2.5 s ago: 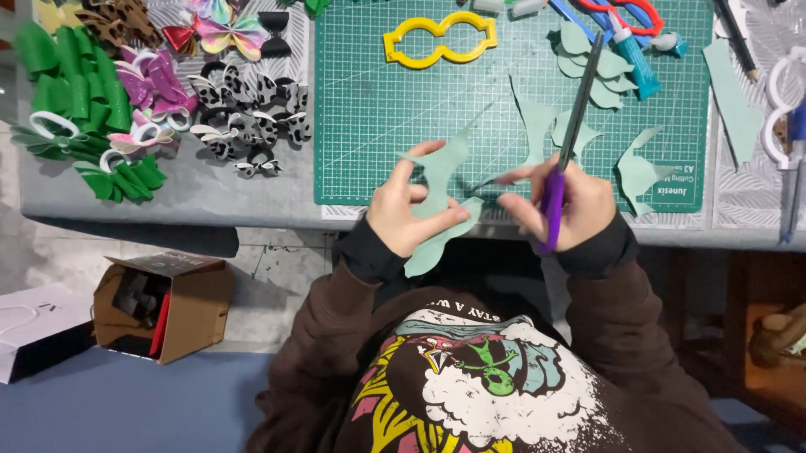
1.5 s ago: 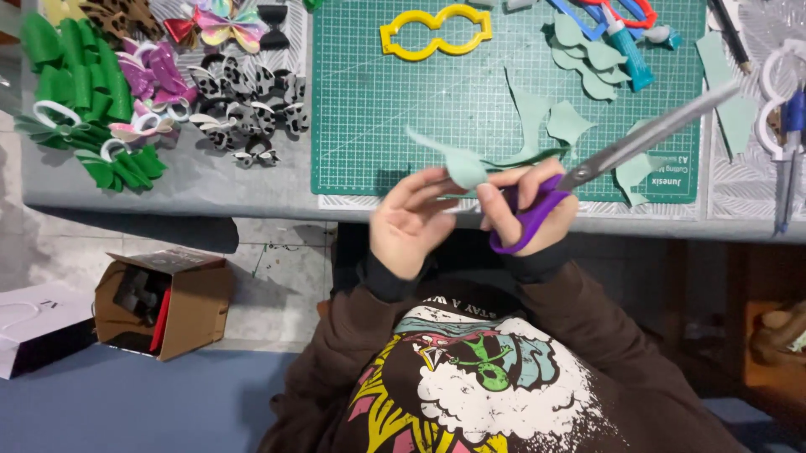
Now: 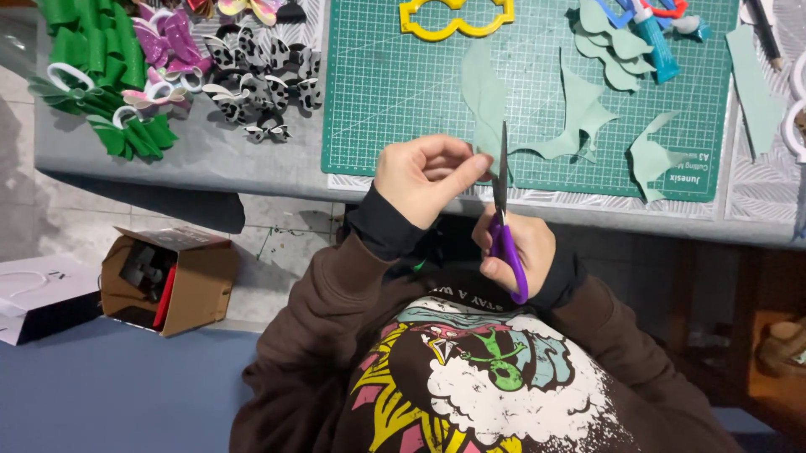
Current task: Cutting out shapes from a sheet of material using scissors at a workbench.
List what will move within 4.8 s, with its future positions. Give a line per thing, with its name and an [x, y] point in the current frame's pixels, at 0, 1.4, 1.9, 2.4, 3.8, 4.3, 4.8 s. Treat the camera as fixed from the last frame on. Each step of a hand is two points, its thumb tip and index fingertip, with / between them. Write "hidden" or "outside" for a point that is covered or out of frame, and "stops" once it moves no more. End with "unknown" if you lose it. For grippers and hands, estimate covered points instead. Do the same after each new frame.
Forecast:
purple-handled scissors: [501, 208] [513, 208] [514, 208] [518, 209] stops
mint green fabric sheet: [485, 107] [501, 107] [502, 106] [511, 112] [518, 125] [526, 138] [529, 144]
left hand: [479, 165]/[476, 161] [498, 175]/[493, 173] [498, 176]/[492, 171] [502, 182]/[492, 184] [496, 180]/[489, 178] [496, 180]/[495, 173] [494, 181]/[491, 179]
right hand: [479, 264]/[492, 249] [484, 265]/[492, 250] [486, 265]/[492, 253] [494, 267]/[494, 251] [496, 274]/[510, 260] [502, 274]/[505, 252] [503, 277]/[520, 260]

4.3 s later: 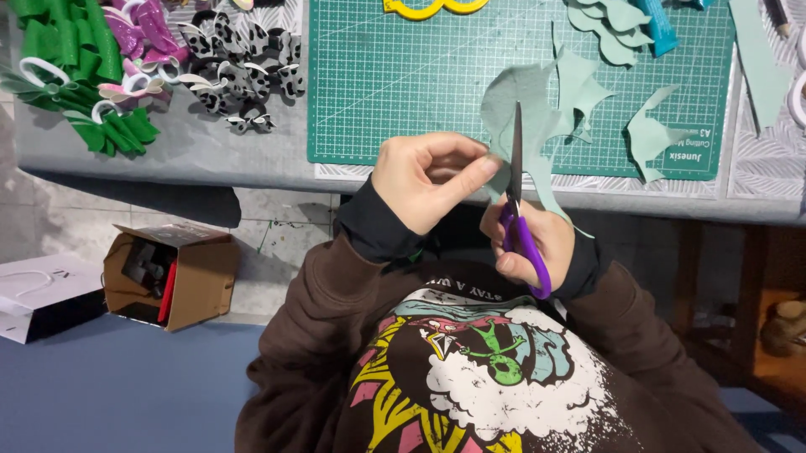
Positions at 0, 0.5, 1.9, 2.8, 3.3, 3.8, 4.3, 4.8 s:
mint green fabric sheet: [520, 122] [523, 129] [527, 140] [516, 133] [518, 132] [519, 132] [524, 138] [530, 145]
left hand: [489, 167]/[489, 161] [487, 169]/[485, 167] [489, 158]/[489, 151] [493, 160]/[493, 155] [496, 150]/[496, 139] [498, 153]/[497, 134] [501, 151]/[503, 138] [500, 152]/[497, 143]
right hand: [498, 266]/[503, 243] [501, 269]/[519, 250] [504, 264]/[523, 243] [477, 248]/[496, 235] [483, 254]/[489, 236] [494, 254]/[491, 239] [495, 252]/[494, 238] [496, 253]/[506, 241]

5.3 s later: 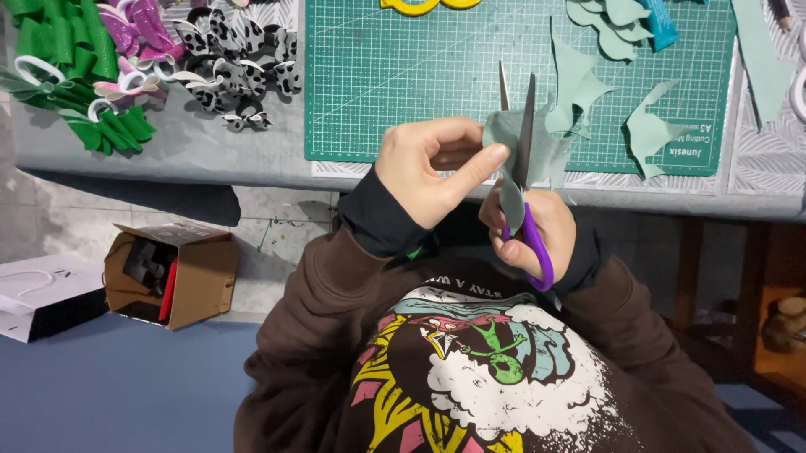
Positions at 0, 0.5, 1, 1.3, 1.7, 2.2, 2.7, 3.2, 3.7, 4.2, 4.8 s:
purple-handled scissors: [520, 184] [519, 187] [513, 187] [503, 189] [506, 192] [505, 192] [506, 195] [508, 198] [509, 190] [515, 196] [506, 186]
mint green fabric sheet: [535, 146] [531, 148] [519, 149] [509, 159] [511, 163] [512, 168] [514, 170] [508, 170] [503, 168] [499, 173] [503, 161]
left hand: [501, 153]/[490, 156] [497, 156]/[486, 157] [491, 146]/[490, 145] [482, 149]/[480, 151] [487, 159]/[483, 161] [487, 165]/[477, 176] [486, 164]/[479, 171] [480, 158]/[479, 160] [486, 158]/[484, 165] [486, 164]/[484, 168] [489, 158]/[489, 162]
right hand: [499, 249]/[507, 233] [502, 254]/[512, 239] [493, 249]/[501, 242] [482, 253]/[485, 241] [486, 254]/[487, 243] [491, 258]/[482, 240] [496, 256]/[497, 243] [493, 258]/[516, 248] [498, 255]/[509, 238] [498, 261]/[522, 245] [487, 252]/[503, 240]

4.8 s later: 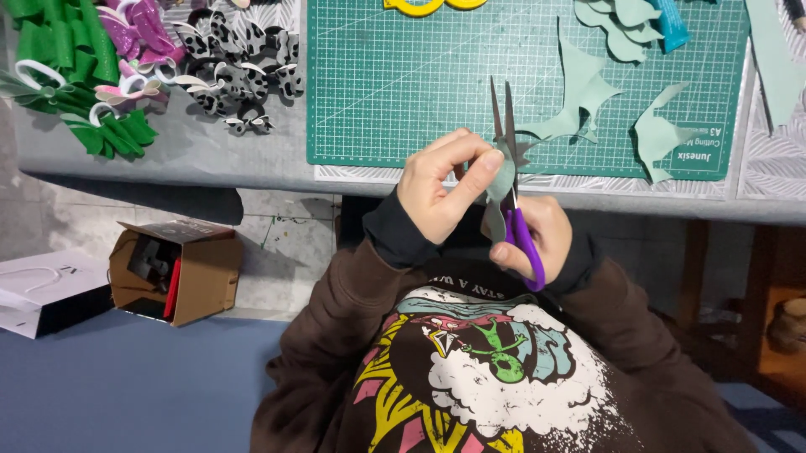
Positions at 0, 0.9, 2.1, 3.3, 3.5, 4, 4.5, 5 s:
purple-handled scissors: [511, 189] [506, 131] [774, 93] hidden hidden outside stops
mint green fabric sheet: [509, 166] [491, 75] stops
mint green bow cutout: hidden [455, 139] [461, 161] [651, 0] hidden hidden hidden hidden
stack of mint green bow cutouts: [617, 24] [617, 24] [617, 24] [617, 24] outside [643, 4] outside [673, 16]
left hand: [495, 161]/[495, 165] [442, 105]/[447, 117] [459, 159]/[461, 153] [441, 195]/[454, 186] [436, 194]/[451, 187] [436, 194]/[449, 187] [436, 193]/[451, 185] [442, 192]/[457, 185]
right hand: [491, 255]/[507, 243] [478, 202]/[498, 201] [755, 168]/[787, 124] [656, 13]/outside [646, 22]/outside [644, 32]/outside [648, 49]/outside [653, 64]/[689, 32]

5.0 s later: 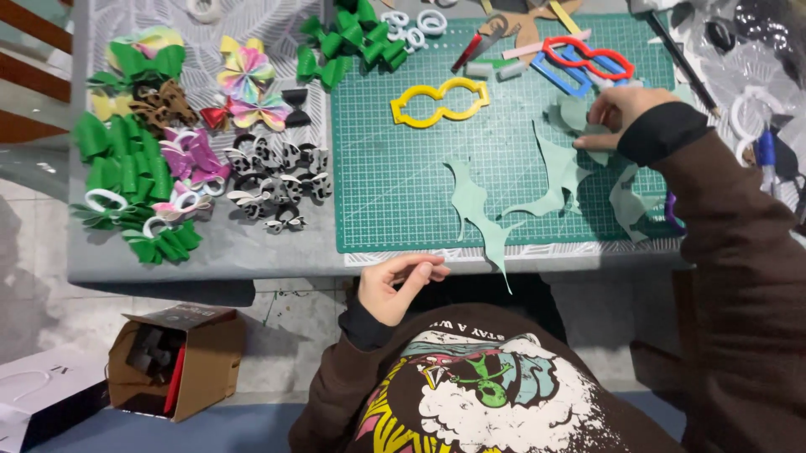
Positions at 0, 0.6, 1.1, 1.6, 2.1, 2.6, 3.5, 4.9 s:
stack of mint green bow cutouts: [584, 120] [462, 234] [458, 252] [454, 251] [464, 250] [447, 237] [378, 97] [382, 97]
left hand: [427, 267]/[438, 258] [460, 252]/[441, 191] [435, 231]/[442, 212] [443, 232]/[443, 205] [449, 240]/[445, 216] [440, 227]/[430, 206] [417, 205]/[416, 199] [418, 206]/[417, 200]
right hand: [578, 149]/[600, 124] [495, 252]/[494, 214] [469, 268]/[452, 221] [466, 257]/[450, 223] [475, 256]/[457, 224] [474, 233]/[460, 209] [419, 98]/[416, 73] [377, 61]/[394, 15]

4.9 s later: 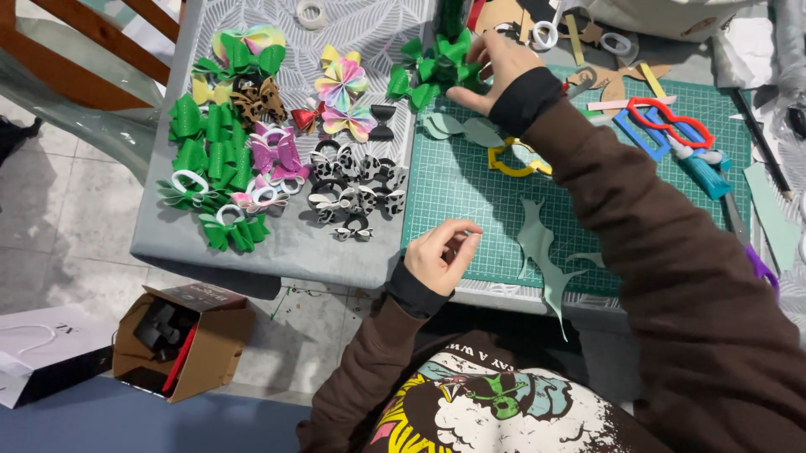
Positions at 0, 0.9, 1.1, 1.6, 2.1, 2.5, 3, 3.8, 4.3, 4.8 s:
mint green fabric sheet: [543, 255] [543, 255] [543, 255] [543, 255] [543, 255] [543, 255] [543, 255] [538, 262] [528, 259] [519, 259]
large spiky mint fabric scrap: [592, 258] [592, 258] [592, 258] [592, 258] [592, 258] [592, 258] [592, 258] [670, 208] [648, 206] [648, 206]
small curved mint fabric scrap: [696, 277] [696, 277] [696, 277] [696, 277] [696, 277] [696, 277] [696, 277] [687, 251] [691, 270] [691, 270]
green glitter bow: [471, 78] [471, 72] [469, 61] [458, 53] [462, 57] [473, 75] stops
left hand: [476, 236]/[475, 230] [479, 238]/[478, 230] [479, 236]/[478, 230] [481, 237]/[482, 229] [483, 236]/[484, 229] [481, 234]/[482, 228] [468, 237]/[469, 231] [522, 318]/[528, 269] [531, 303]/[529, 263] [512, 307]/[510, 280]
right hand: [453, 94]/[478, 56] [492, 80]/[495, 52] [477, 74]/[487, 54] [466, 67]/[475, 23] [470, 71]/[468, 27] [508, 78]/[525, 48] [658, 280]/[671, 260] [623, 278]/[639, 243] [675, 190]/[692, 175] [639, 151]/[660, 133]

